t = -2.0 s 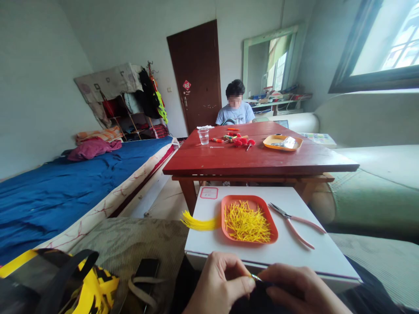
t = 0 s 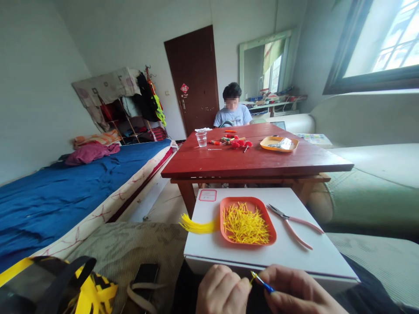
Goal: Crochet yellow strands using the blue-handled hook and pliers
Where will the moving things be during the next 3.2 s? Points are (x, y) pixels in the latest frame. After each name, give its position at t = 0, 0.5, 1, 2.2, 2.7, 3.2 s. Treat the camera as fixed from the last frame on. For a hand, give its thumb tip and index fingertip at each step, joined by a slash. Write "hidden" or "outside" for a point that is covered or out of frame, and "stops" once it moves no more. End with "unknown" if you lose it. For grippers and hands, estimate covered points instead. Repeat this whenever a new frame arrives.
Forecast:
pink-handled pliers: (293, 224) (293, 224) (293, 224) hidden hidden (295, 216)
yellow strand: (253, 277) (255, 281) (239, 276) (259, 288) (252, 251) (247, 226)
left hand: (241, 279)/(249, 290) (257, 287)/(257, 300) (237, 281)/(231, 295) (261, 292)/outside unknown

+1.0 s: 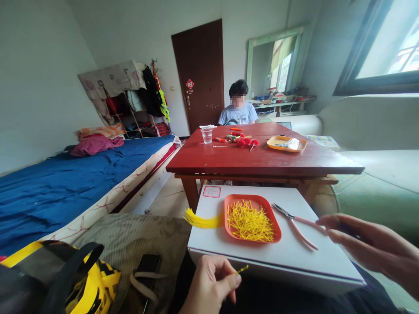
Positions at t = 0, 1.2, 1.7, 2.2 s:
yellow strand: (242, 270) (262, 283) (255, 248) (251, 223)
left hand: (240, 276)/(233, 288) (264, 287)/(252, 308) unknown

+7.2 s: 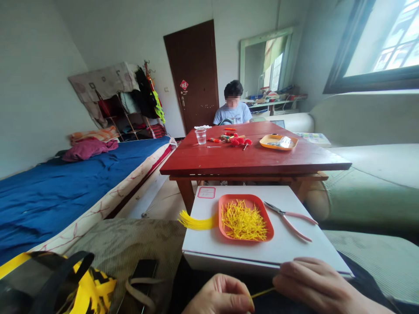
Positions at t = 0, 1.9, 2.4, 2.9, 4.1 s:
yellow strand: (261, 293) (247, 279) (248, 276) (243, 251) (247, 272)
left hand: (250, 301)/(246, 311) (248, 279)/(250, 287) (245, 274)/(247, 284) (235, 255)/(243, 263) (246, 273)/(242, 283)

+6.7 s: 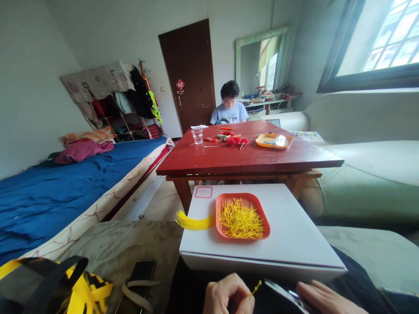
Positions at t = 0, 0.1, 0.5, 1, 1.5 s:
pink-handled pliers: hidden hidden hidden (313, 226) (284, 219)

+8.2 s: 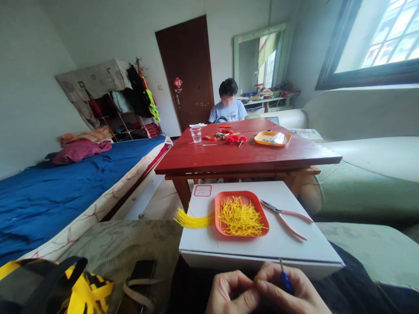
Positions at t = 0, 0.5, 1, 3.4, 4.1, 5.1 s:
yellow strand: hidden hidden (263, 290) (242, 260) (245, 256) (247, 255)

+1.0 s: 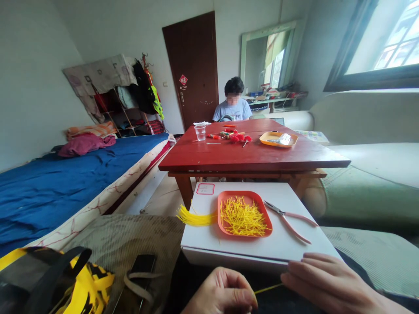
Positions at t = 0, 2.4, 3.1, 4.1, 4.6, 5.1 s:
blue-handled crochet hook: hidden hidden (259, 262) (263, 261) (265, 269) (308, 221)
yellow strand: (265, 290) (244, 259) (247, 255) (250, 254) (251, 261) (246, 264)
left hand: (253, 293)/(251, 308) (246, 257)/(247, 273) (246, 256)/(242, 270) (240, 260)/(246, 271) (254, 265)/(250, 270) (249, 272)/(239, 285)

